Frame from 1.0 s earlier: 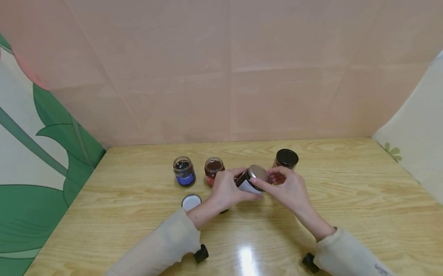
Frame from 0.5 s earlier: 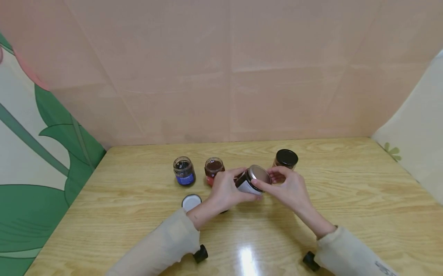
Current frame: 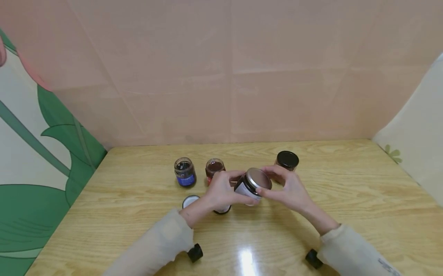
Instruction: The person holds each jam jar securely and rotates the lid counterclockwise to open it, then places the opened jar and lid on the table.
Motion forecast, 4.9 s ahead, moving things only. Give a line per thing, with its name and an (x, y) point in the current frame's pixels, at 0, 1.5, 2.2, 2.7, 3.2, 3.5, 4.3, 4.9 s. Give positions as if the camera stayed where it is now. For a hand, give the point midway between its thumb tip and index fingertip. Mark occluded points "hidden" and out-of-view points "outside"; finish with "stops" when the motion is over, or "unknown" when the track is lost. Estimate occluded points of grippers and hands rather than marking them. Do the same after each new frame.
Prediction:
wide jam jar with white label: (249, 189) (249, 188) (249, 186) (249, 186) (249, 190) (249, 189) (247, 183) (247, 178)
silver metal lid: (260, 179) (259, 178) (258, 176) (258, 176) (259, 176) (260, 174) (267, 173) (272, 181)
left hand: (262, 187) (263, 186) (264, 185) (263, 184) (262, 190) (261, 189) (257, 182) (256, 177)
right hand: (267, 180) (264, 177) (264, 174) (265, 177) (264, 176) (266, 173) (275, 174) (279, 180)

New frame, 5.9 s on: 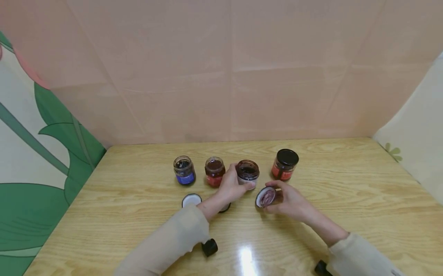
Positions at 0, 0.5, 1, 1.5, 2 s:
left hand: (257, 174) (255, 173) (255, 173) (256, 169) (261, 164)
right hand: (273, 198) (270, 204) (268, 205) (272, 197) (282, 187)

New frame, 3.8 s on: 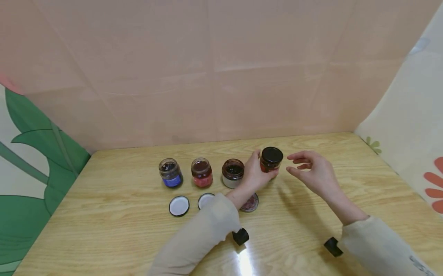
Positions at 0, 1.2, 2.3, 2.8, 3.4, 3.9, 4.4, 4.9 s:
jam jar with red label: (269, 164) (274, 170) (273, 175) (270, 175) stops
black lid with white inside: (272, 155) (275, 162) (286, 166) (283, 165) stops
left hand: (278, 160) (284, 175) (285, 179) (282, 180) stops
right hand: (296, 163) (299, 160) (290, 165) (289, 165) (285, 163) (288, 168) (285, 164) (289, 166)

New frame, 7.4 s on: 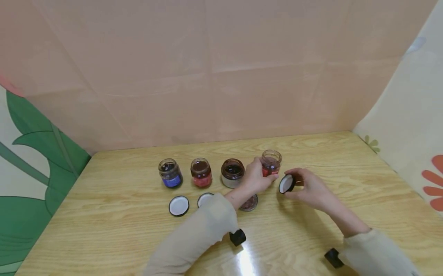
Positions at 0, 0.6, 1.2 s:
black lid with white inside: (287, 183) (281, 191) (278, 194)
right hand: (293, 184) (288, 192) (286, 197)

